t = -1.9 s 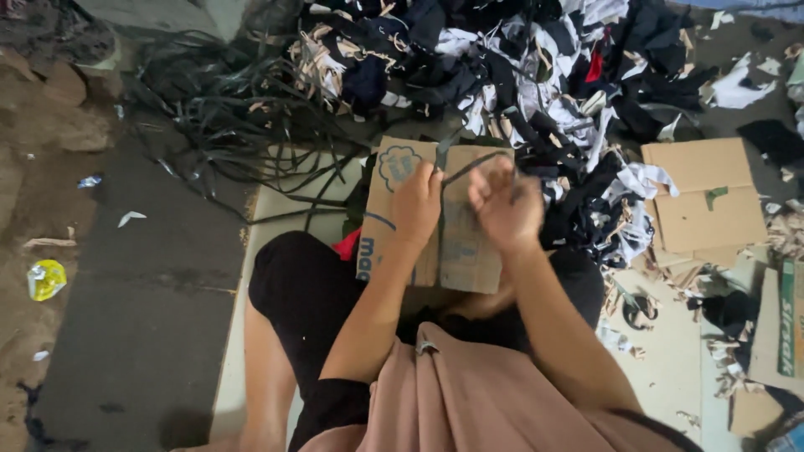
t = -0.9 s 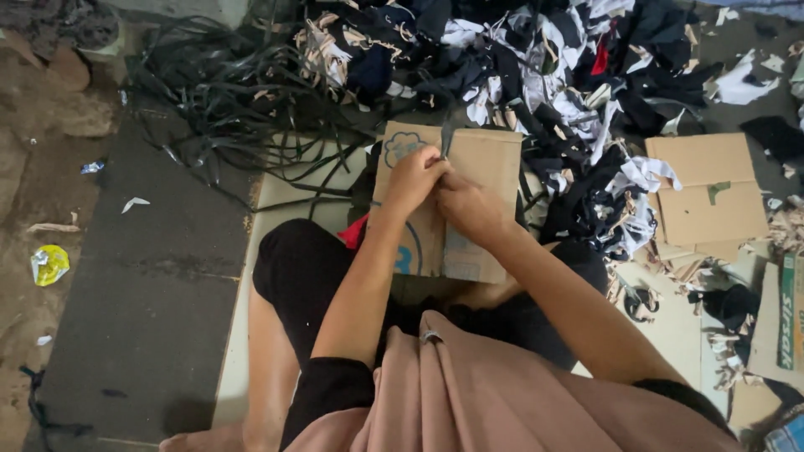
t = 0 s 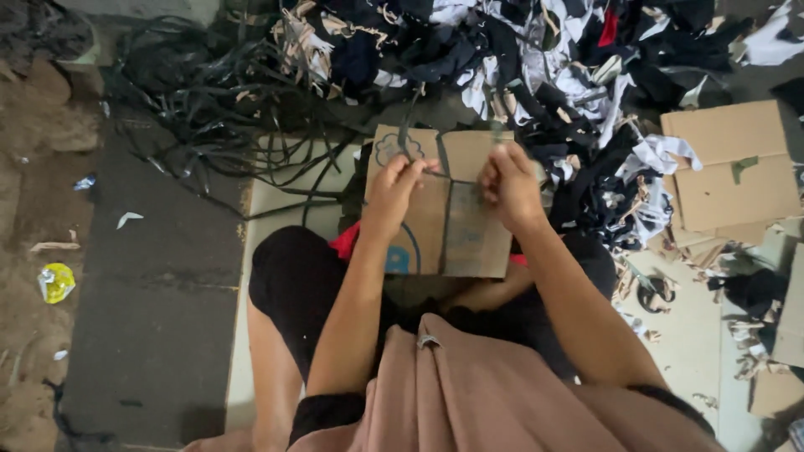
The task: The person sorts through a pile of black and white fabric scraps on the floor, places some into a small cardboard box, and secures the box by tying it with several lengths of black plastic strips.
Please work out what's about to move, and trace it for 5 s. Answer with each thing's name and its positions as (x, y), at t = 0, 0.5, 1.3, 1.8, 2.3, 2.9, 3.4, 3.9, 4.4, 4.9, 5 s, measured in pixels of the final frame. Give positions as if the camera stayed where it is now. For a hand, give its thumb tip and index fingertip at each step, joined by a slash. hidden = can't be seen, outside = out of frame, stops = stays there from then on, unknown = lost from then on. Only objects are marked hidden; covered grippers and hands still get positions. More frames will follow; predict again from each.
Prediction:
black plastic strip: (448, 178) (444, 167) (443, 186) (439, 191) (435, 184) (426, 184) (433, 193) (431, 187) (436, 186) (437, 190) (437, 197)
left hand: (422, 158)/(423, 170) (440, 177)/(441, 163) (440, 178)/(438, 181) (437, 174)/(435, 175) (437, 175)/(429, 170) (429, 178)/(426, 177) (436, 183)/(436, 181) (423, 187)/(424, 185) (430, 185)/(433, 185) stops
right hand: (492, 153)/(489, 160) (440, 166)/(441, 165) (452, 191)/(466, 167) (441, 210)/(436, 202) (453, 219)/(444, 208) (427, 201)/(434, 200) (429, 209)/(448, 195) (413, 217)/(433, 207) (437, 211)/(448, 209) (437, 224)/(443, 210) (437, 223)/(443, 212)

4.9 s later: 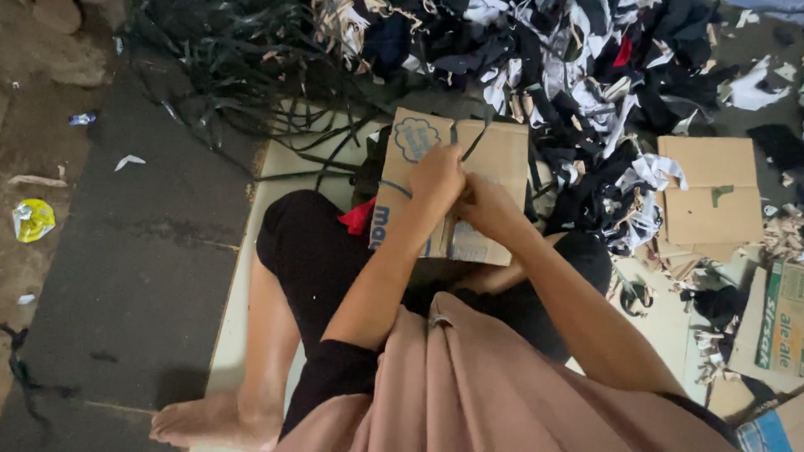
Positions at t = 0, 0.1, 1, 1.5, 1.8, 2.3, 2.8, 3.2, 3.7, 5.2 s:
black plastic strip: (460, 176) (460, 182) (450, 171) (461, 192) (475, 171) (462, 174) (455, 175) (461, 171) (451, 164) (476, 154)
left hand: (457, 167)/(456, 172) (459, 166)/(458, 170) (459, 163)/(455, 158) (458, 175)/(449, 180) (449, 177)/(449, 171) (447, 168)/(447, 171) (444, 168)/(448, 171) (454, 174)/(456, 170) (443, 175)/(442, 168) (443, 200)/(423, 163)
right hand: (456, 208)/(461, 197) (457, 207)/(461, 198) (449, 183)/(446, 180) (461, 218)/(456, 225) (479, 175)/(479, 173) (462, 175)/(464, 170) (458, 179)/(457, 178) (468, 175)/(489, 191) (450, 167)/(451, 174) (628, 152)/(626, 155)

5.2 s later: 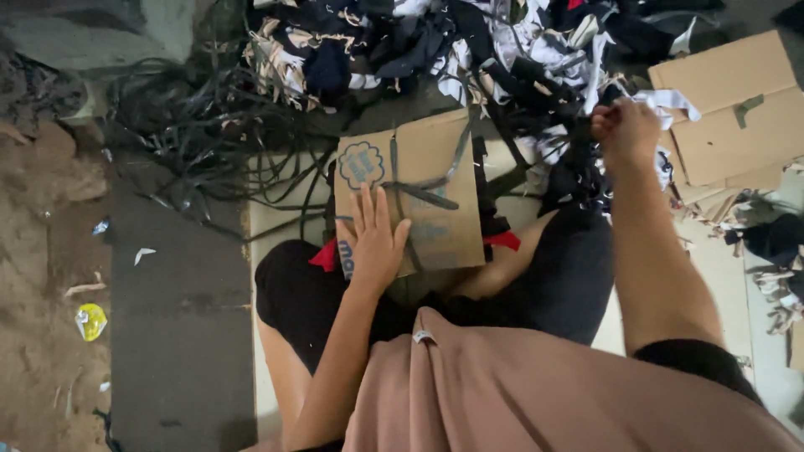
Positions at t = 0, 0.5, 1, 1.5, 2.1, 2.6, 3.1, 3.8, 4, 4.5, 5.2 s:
cardboard box of fabric scraps: (410, 195) (412, 191) (406, 186) (420, 187) (432, 186) (425, 198) stops
black plastic strip: hidden (514, 194) (509, 201) (540, 186) (530, 188) (276, 245) (342, 248) (327, 171) (409, 195) (346, 227) (296, 250)
left hand: (408, 219)/(381, 186) (406, 217)/(382, 182) (400, 216)/(376, 182) (420, 207)/(391, 175) (434, 203)/(405, 170) (401, 208)/(391, 180) (330, 250)/(338, 242) (353, 178)/(356, 160) (395, 179)/(408, 181) (356, 237)/(366, 237) (290, 259)/(283, 256)
right hand: (615, 99)/(614, 104) (549, 173)/(546, 165) (532, 186)/(537, 169) (562, 186)/(551, 170) (615, 175)/(612, 167) (270, 254)/(295, 250) (334, 194)/(346, 193) (323, 143)/(344, 170) (391, 107)/(405, 148) (331, 164)/(329, 163) (297, 176)/(305, 168)

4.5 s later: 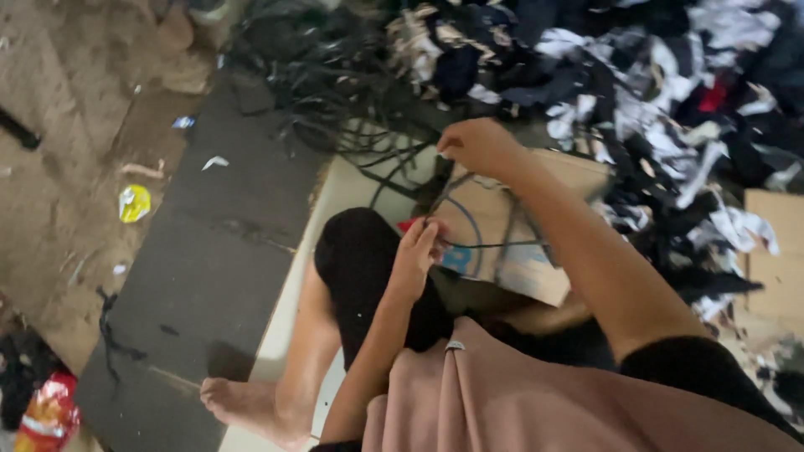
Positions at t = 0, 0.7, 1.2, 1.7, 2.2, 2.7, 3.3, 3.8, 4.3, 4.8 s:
cardboard box of fabric scraps: (518, 226) (518, 226) (518, 226) (480, 189) (495, 228) (513, 226) stops
black plastic strip: (433, 213) (374, 216) (432, 175) (470, 190) (524, 192) (512, 201) (507, 199) (502, 194) (514, 205) (542, 209)
left hand: (434, 227)/(442, 231) (370, 222)/(365, 216) (442, 179)/(452, 177) (481, 189)/(471, 191) (523, 191)/(527, 187) (509, 197)/(519, 194) (506, 197)/(520, 192) (488, 190)/(496, 182) (445, 207)/(450, 209) (540, 216)/(535, 229)
right hand: (445, 152)/(441, 150) (394, 150)/(402, 147) (488, 194)/(486, 190) (505, 159)/(507, 121) (544, 192)/(540, 181) (496, 214)/(508, 223) (508, 197)/(496, 185) (556, 170)/(528, 185) (626, 188)/(610, 201) (557, 204)/(544, 212)

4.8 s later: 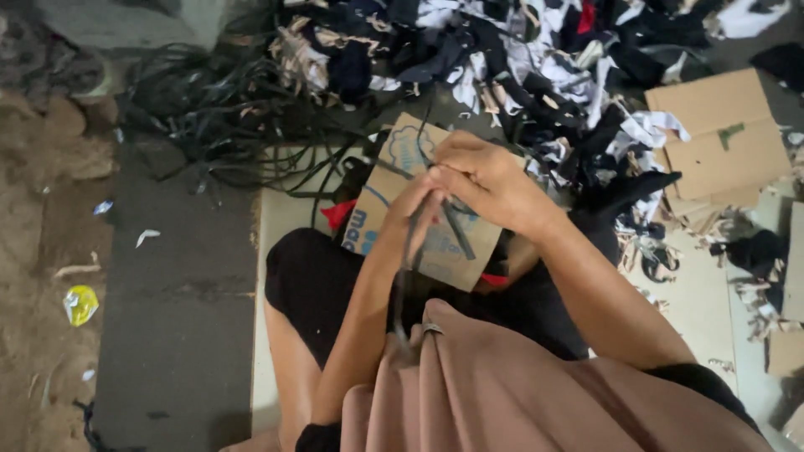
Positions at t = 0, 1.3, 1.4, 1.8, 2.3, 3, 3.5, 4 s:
left hand: (440, 188)/(447, 199) (425, 186)/(420, 170) (423, 183)/(420, 176) (417, 179)/(427, 182) (423, 205)/(432, 210) (421, 199)/(425, 198) (418, 196)/(421, 184) (427, 188)/(426, 187)
right hand: (437, 174)/(431, 184) (422, 184)/(428, 181) (420, 183)/(424, 177) (440, 164)/(459, 183) (442, 161)/(454, 157) (423, 186)/(434, 178) (433, 186)/(441, 196) (434, 175)/(440, 188)

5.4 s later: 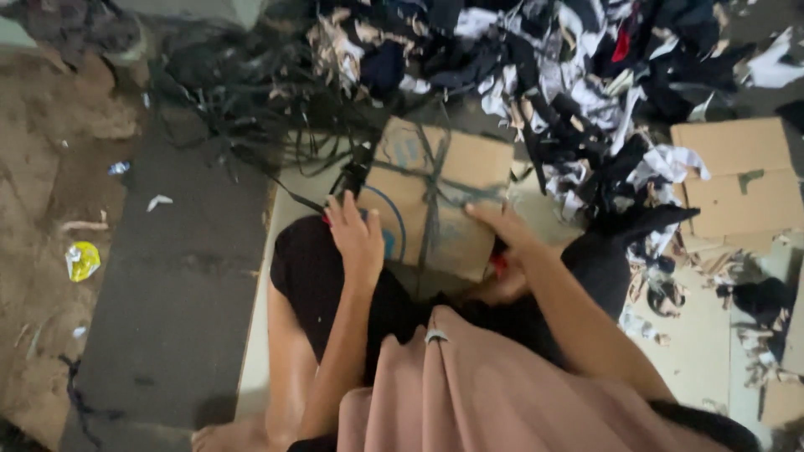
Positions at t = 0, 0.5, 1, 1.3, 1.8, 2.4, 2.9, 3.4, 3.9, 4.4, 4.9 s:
cardboard box of fabric scraps: (433, 198) (378, 153) (360, 137) (364, 138) (349, 125) (353, 132) (342, 81) (347, 56) (339, 83) stops
left hand: (374, 214)/(349, 194) (380, 264)/(358, 230) (414, 262)/(408, 233) (417, 264)/(411, 243) (420, 267)/(417, 266) (410, 277)/(408, 283) (425, 266)/(423, 271) (409, 282)/(410, 277) (421, 264)/(420, 267) (464, 278)/(455, 277) (490, 267)/(481, 264)
right hand: (460, 228)/(482, 198) (404, 140)/(436, 124) (409, 120)/(428, 113) (425, 152)/(455, 134) (403, 157)/(443, 167) (355, 204)/(367, 192) (368, 148)/(369, 142) (362, 127)/(362, 130) (560, 171)/(555, 176) (602, 197)/(589, 193) (592, 315)/(600, 291)

